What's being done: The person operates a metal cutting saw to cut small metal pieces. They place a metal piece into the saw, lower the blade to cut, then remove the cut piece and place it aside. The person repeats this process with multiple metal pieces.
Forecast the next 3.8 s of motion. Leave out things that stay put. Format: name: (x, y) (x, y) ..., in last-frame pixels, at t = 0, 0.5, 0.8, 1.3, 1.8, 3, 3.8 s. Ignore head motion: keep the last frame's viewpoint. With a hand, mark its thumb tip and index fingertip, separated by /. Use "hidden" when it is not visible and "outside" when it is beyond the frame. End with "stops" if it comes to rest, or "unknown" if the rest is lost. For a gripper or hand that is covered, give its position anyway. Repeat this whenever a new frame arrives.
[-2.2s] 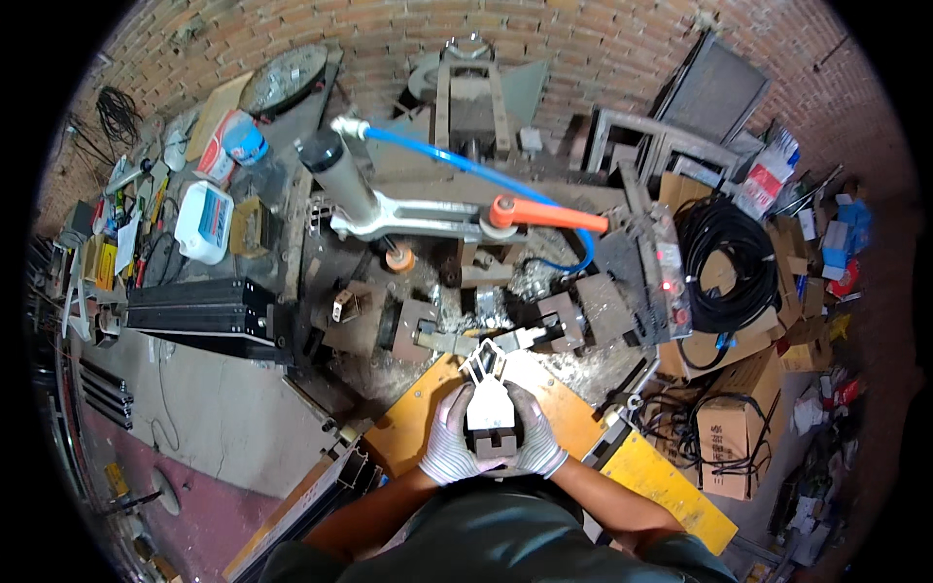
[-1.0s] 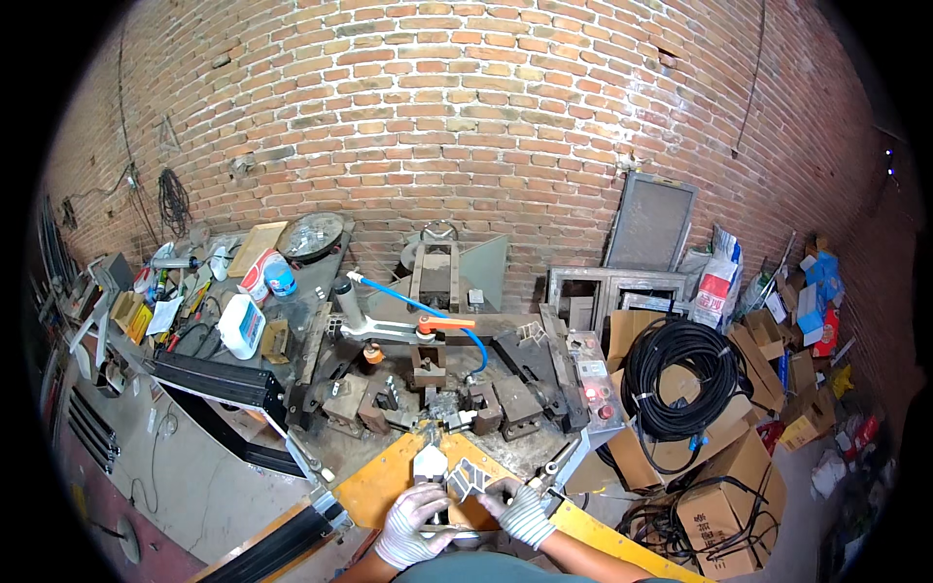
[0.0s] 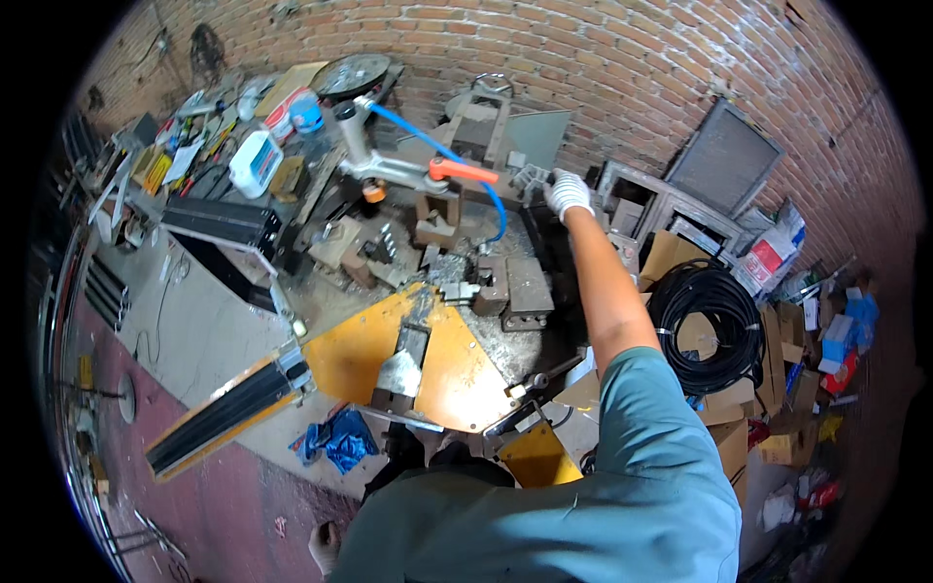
small aluminum corner bracket: (553, 182) (568, 213) stops
left hand: (330, 524)/(330, 522) (303, 480)/(295, 469) (270, 419)/(245, 391) (278, 416)/(268, 362) (267, 425)/(252, 368) (267, 417)/(268, 359) (287, 395)/(277, 346)
right hand: (544, 185)/(554, 173) (587, 241)/(590, 231) (611, 321)/(618, 308) (635, 309)/(644, 305) (614, 245)/(618, 243) (608, 415)/(617, 405) (586, 457)/(590, 457)

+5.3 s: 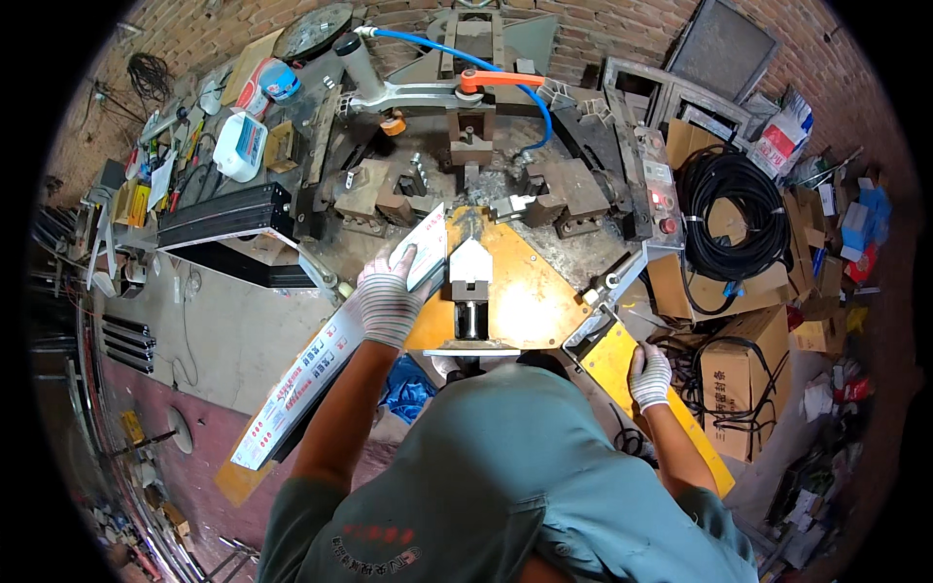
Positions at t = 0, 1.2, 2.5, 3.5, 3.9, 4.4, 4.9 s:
long black aluminum profile with white printed film: (341, 338) (354, 314) (366, 300) (349, 321) stops
long thin dark hex key: hidden hidden hidden (659, 201) (712, 203) (548, 159) (519, 132)
left hand: (424, 286)/(411, 248) (433, 275)/(434, 240) (407, 297)/(382, 241) (419, 295)/(391, 247) (428, 291)/(402, 244) (426, 294)/(397, 244) (424, 297)/(393, 250)
right hand: (640, 351)/(641, 345) (638, 351)/(638, 347) (642, 293)/(655, 275) (671, 212)/(670, 206) (707, 226)/(704, 211) (553, 168)/(561, 169) (522, 137)/(537, 133)

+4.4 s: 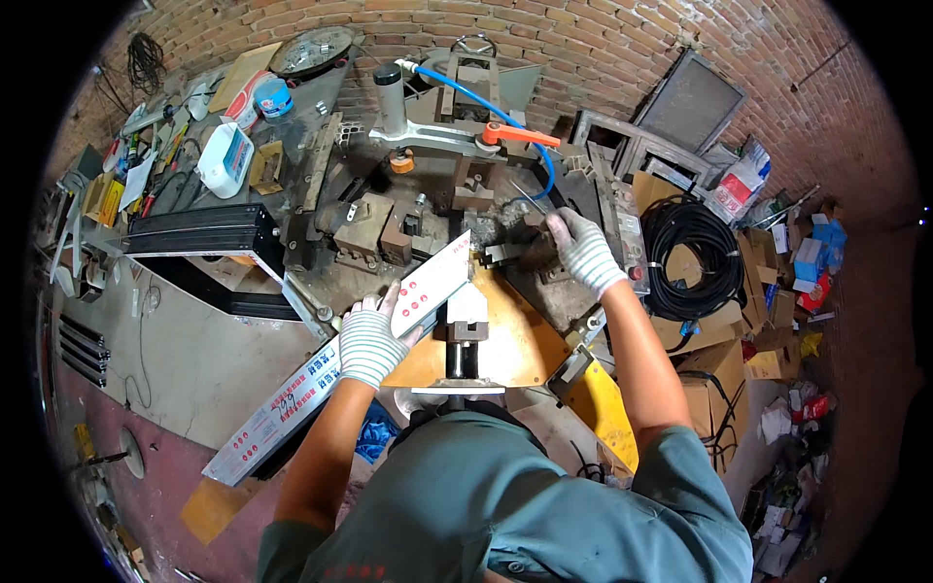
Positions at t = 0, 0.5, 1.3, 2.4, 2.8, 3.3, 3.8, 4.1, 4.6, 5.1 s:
long black aluminum profile with white printed film: (340, 357) (347, 355) (347, 353) (336, 360) (340, 358) (349, 352) (359, 346) (358, 342) (359, 349) (359, 351)
long thin dark hex key: (545, 211) (519, 184) (514, 171) (532, 188) (519, 192) (509, 194) (508, 198) (520, 196) (472, 211) (447, 214)
right hand: (551, 220)/(554, 221) (524, 189)/(534, 185) (526, 171)/(527, 166) (532, 198)/(535, 189) (513, 193)/(519, 216) (515, 185)/(522, 212) (511, 191)/(520, 222) (527, 194)/(524, 221) (477, 209)/(452, 222) (460, 204)/(435, 207)

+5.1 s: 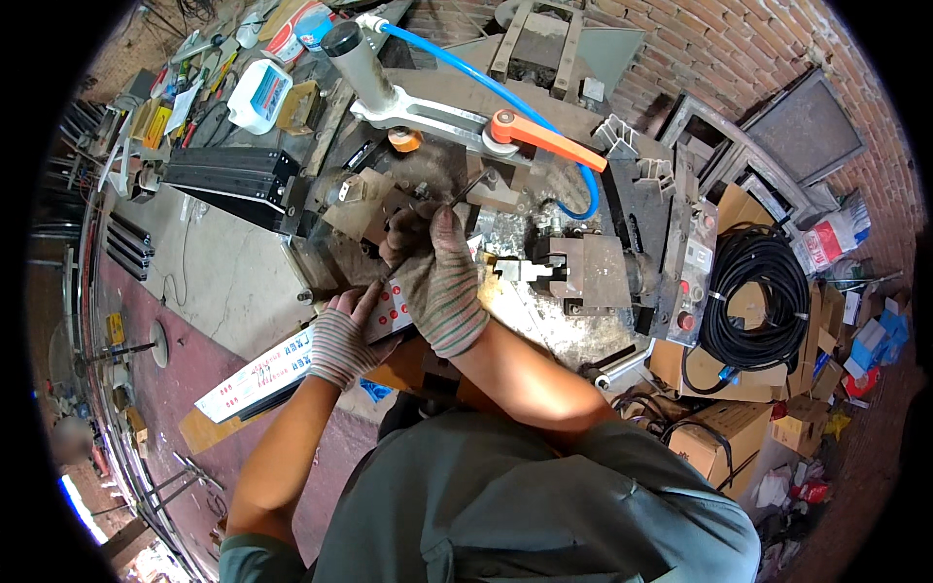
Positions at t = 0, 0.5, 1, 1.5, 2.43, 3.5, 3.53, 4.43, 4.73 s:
long black aluminum profile with white printed film: (334, 343) (332, 342) (333, 343) (338, 336) (339, 334) (334, 339) (335, 340) (333, 327) (325, 324)
long thin dark hex key: (436, 223) (443, 231) (431, 218) (403, 219) (425, 201) (566, 179) (568, 181) (614, 435) (608, 450)
left hand: (392, 340)/(378, 280) (393, 343)/(378, 282) (392, 344)/(378, 281) (393, 343)/(379, 280) (393, 343)/(379, 280) (391, 342)/(375, 280) (391, 341)/(375, 280) (498, 237)/(474, 235) (498, 234)/(476, 218)
right hand: (453, 213)/(423, 209) (461, 214)/(432, 207) (454, 203)/(429, 195) (418, 198)/(390, 209) (437, 182)/(405, 197) (578, 193)/(582, 182) (579, 191)/(583, 180) (616, 440)/(621, 433) (611, 460)/(616, 458)

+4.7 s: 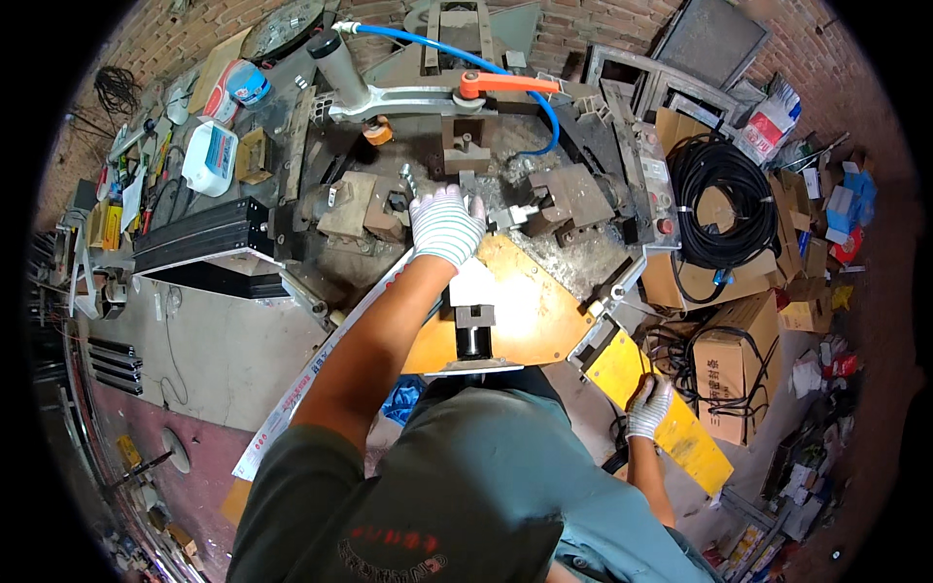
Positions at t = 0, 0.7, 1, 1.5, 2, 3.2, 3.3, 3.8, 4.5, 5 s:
long black aluminum profile with white printed film: (344, 335) (371, 322) (370, 318) (385, 322) (390, 317) (397, 310) (398, 310) (426, 300) (376, 309) (375, 315)
left hand: (479, 198)/(455, 193) (426, 300)/(397, 236) (425, 298)/(397, 236) (428, 301)/(396, 246) (436, 289)/(401, 246) (442, 287)/(408, 240) (439, 287)/(407, 239) (462, 242)/(450, 197) (477, 197)/(448, 198) (442, 273)/(431, 227)

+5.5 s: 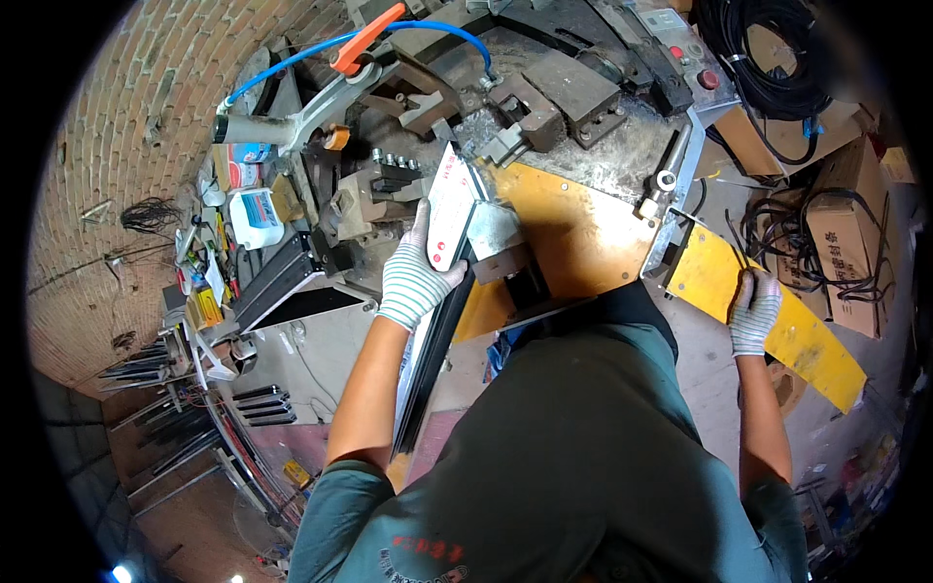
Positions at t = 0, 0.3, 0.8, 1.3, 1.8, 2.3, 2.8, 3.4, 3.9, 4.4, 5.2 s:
long black aluminum profile with white printed film: (424, 299) (427, 304) (429, 301) (431, 298) (430, 295) (429, 294) (430, 290) (426, 279) (425, 297) (424, 299) (437, 287)
left hand: (460, 267)/(419, 202) (461, 267)/(418, 202) (460, 270)/(417, 205) (457, 275)/(416, 208) (459, 276)/(420, 207) (459, 277)/(419, 209) (458, 279)/(423, 209) (456, 195)/(422, 162) (469, 131)/(448, 150) (468, 132)/(449, 151) (480, 229)/(425, 214)

